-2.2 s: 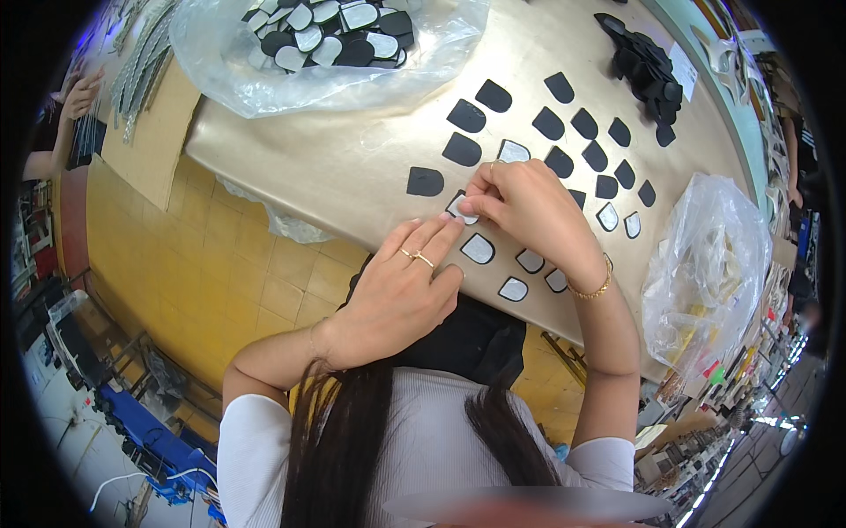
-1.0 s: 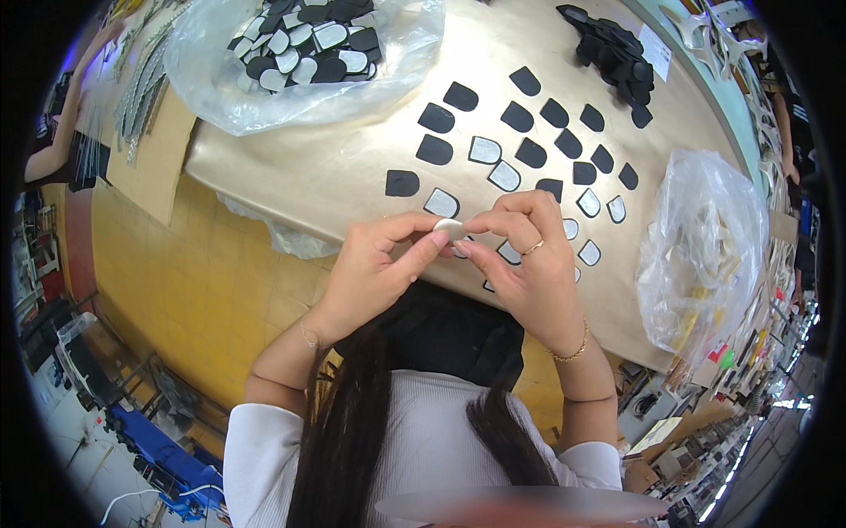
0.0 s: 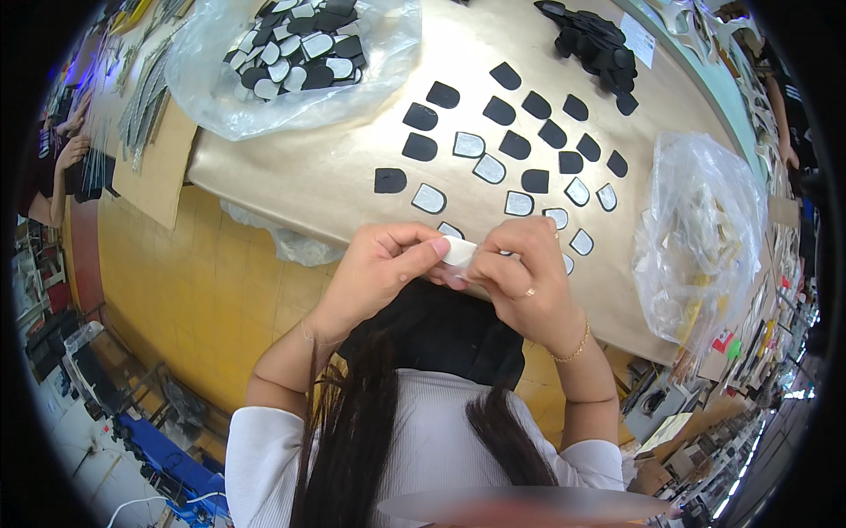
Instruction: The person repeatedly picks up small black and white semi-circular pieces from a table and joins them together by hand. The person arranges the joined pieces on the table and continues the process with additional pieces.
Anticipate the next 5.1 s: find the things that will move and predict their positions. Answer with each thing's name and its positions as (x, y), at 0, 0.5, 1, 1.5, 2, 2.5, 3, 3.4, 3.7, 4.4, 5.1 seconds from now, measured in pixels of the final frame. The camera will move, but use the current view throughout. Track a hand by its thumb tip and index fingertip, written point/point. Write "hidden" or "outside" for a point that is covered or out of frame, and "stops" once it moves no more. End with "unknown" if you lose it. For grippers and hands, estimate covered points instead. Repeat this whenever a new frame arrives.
white sticker stack: (457, 251) (474, 265) (453, 209) (399, 186) (399, 184) (399, 182) (395, 185) (393, 185) (396, 181) (414, 182) (425, 141)
left hand: (439, 237)/(458, 249) (462, 244)/(466, 279) (435, 264)/(445, 266) (397, 243)/(390, 201) (401, 245)/(394, 197) (404, 240)/(405, 191) (393, 206)/(386, 170) (393, 204)/(391, 172) (393, 205)/(391, 172) (399, 218)/(399, 188) (421, 202)/(411, 161)
right hand: (479, 265)/(479, 269) (678, 273)/(726, 255) (456, 213)/(454, 201) (399, 175)/(408, 171) (399, 172)/(412, 169) (413, 172)/(422, 160) (403, 187)/(414, 171) (407, 192)/(414, 182) (417, 189)/(425, 178) (430, 183)/(430, 174) (426, 133)/(442, 136)

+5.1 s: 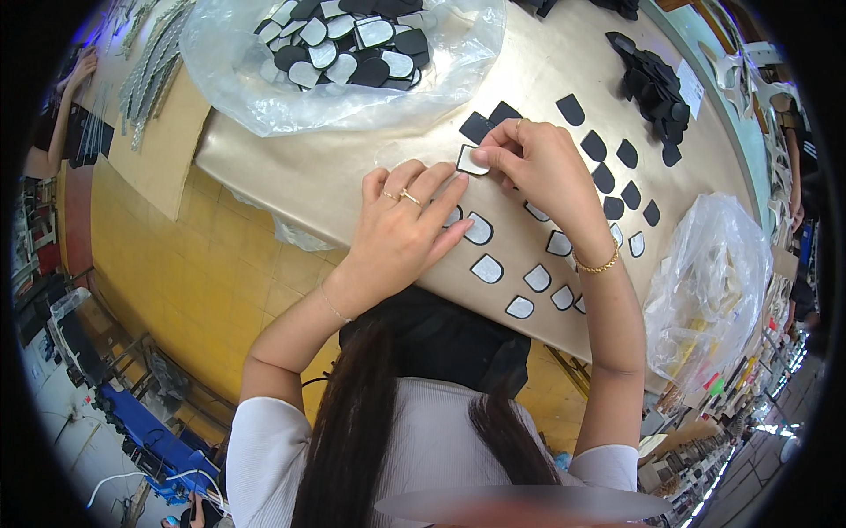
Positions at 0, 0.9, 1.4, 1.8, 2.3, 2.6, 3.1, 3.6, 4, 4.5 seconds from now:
white sticker stack: (473, 160) (473, 158) (469, 163) (472, 161) (471, 162) (471, 160) (500, 132) (478, 130) stops
left hand: (461, 224)/(460, 182) (463, 214)/(472, 174) (461, 179)/(469, 147) (460, 179)/(467, 150) (458, 179)/(466, 147) (455, 170)/(465, 144) (457, 178)/(467, 154) (454, 179)/(466, 149) (462, 178)/(471, 140) (472, 190)/(480, 148)
right hand: (478, 152)/(490, 156) (484, 168)/(498, 149) (484, 170)/(493, 164) (486, 164)/(496, 153) (481, 162)/(490, 152) (481, 171)/(489, 156) (507, 135)/(520, 135) (488, 126)/(497, 128) (488, 128)/(496, 131) (491, 130)/(503, 118)

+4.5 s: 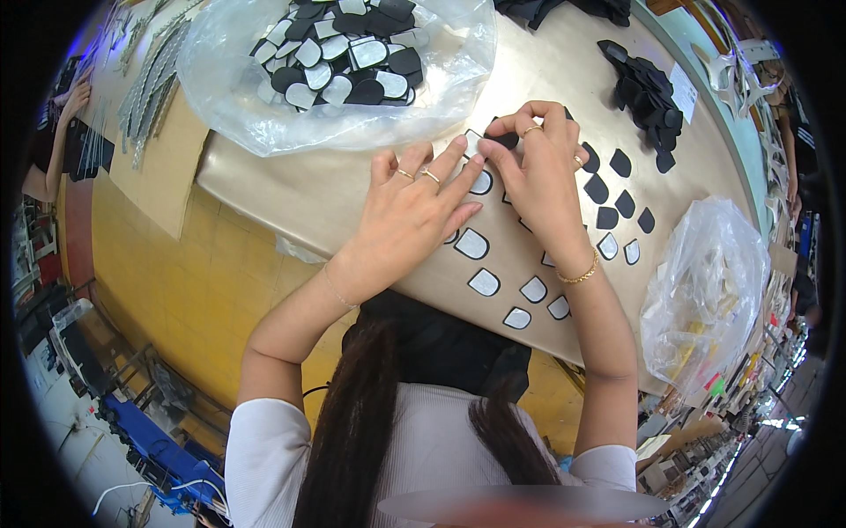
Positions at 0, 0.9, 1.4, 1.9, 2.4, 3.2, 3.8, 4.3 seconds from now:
white sticker stack: (473, 145) (471, 147) (474, 146) (473, 146) (513, 118) (503, 121) stops
left hand: (468, 205)/(475, 163) (467, 205)/(479, 170) (464, 204)/(474, 169) (462, 206)/(471, 172) (479, 206)/(483, 161) (502, 189)/(499, 134) (501, 187)/(510, 143) (502, 175)/(510, 145)
right hand: (486, 145)/(496, 133) (479, 140)/(501, 134) (486, 150)/(496, 139) (485, 154)/(497, 148) (519, 114)/(530, 116) (512, 120)/(523, 119) (524, 130)/(528, 114) (513, 126)/(521, 119)

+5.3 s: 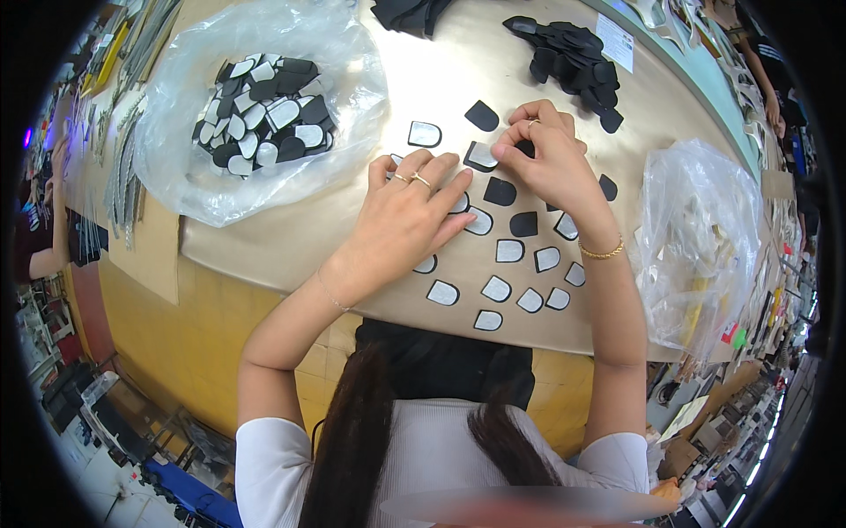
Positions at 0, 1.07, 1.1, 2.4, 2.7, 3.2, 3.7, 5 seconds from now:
white sticker stack: (482, 156) (469, 157) (462, 155) hidden hidden (479, 157) stops
white sticker stack: hidden hidden hidden hidden (696, 225) (698, 255) (572, 293) (559, 285)
left hand: (461, 217)/(467, 176) (460, 199)/(474, 155) (459, 198)/(472, 154) (512, 236)/(543, 198) (501, 242)/(528, 206) (568, 294)/(585, 250) (576, 273)/(584, 267) (561, 257)/(562, 265)
right hand: (495, 153)/(505, 155) (487, 171)/(505, 147) (505, 175)/(523, 153) (704, 234)/(705, 226) (694, 234)/(697, 232) (704, 260)/(700, 250) (577, 318)/(577, 289) (572, 312)/(587, 266)

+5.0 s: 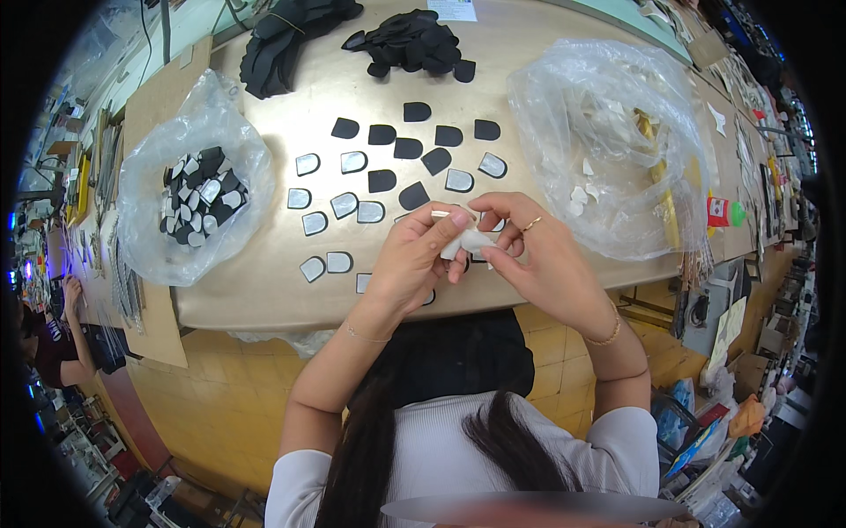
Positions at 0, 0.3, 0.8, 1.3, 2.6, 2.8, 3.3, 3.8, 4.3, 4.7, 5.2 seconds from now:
white sticker stack: (463, 235) (455, 235) (453, 222) (454, 235) (401, 242) (411, 241) (415, 242) (416, 242) stops
white backing paper: (476, 242) (556, 230) hidden hidden hidden hidden hidden hidden hidden hidden hidden
single white semi-circular sticker: hidden hidden hidden hidden (421, 189) (425, 180) (440, 197) (428, 201) (418, 203) stops
left hand: (454, 209)/(465, 218) (442, 202)/(459, 216) (430, 193)/(451, 191) (442, 214)/(450, 203) (398, 250)/(390, 248) (404, 252)/(395, 248) (408, 252)/(398, 250) stops
right hand: (488, 255)/(474, 204) (554, 224)/(552, 194) (466, 267)/(464, 224) (466, 267)/(450, 248) (426, 179)/(426, 177) (427, 176)/(428, 175) (436, 189)/(445, 185) (431, 198)/(439, 195) (421, 194)/(436, 195) stops

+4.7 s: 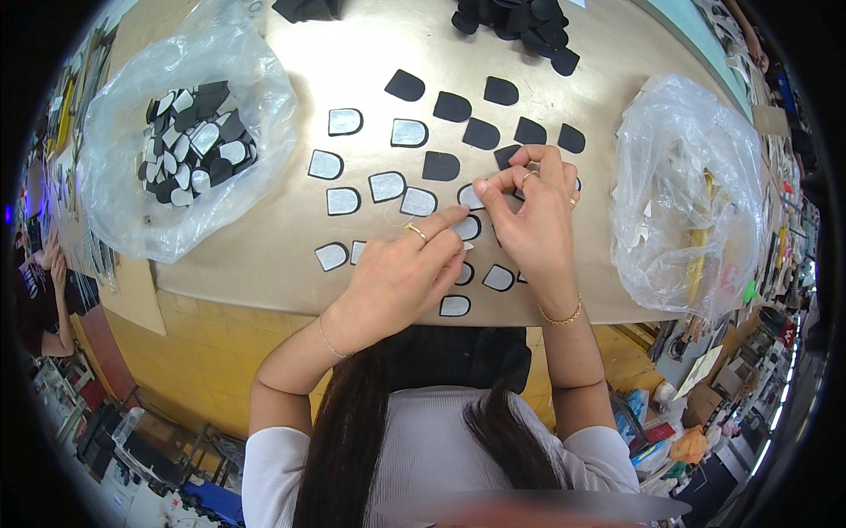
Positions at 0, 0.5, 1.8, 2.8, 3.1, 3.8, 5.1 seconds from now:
white sticker stack: (468, 246) (469, 244) (465, 209) (441, 165) (441, 164) (437, 169) (443, 165)
left hand: (454, 256)/(446, 251) (453, 255)/(446, 250) (444, 214)/(441, 207) (430, 217)/(430, 180) (426, 213)/(431, 177) (428, 188)/(427, 162) (435, 174)/(432, 155)
right hand: (478, 188)/(490, 191) (474, 190)/(488, 191) (472, 204)/(477, 197) (444, 154)/(457, 160) (456, 160)/(476, 138) (448, 168)/(458, 157) (461, 179)/(469, 162)

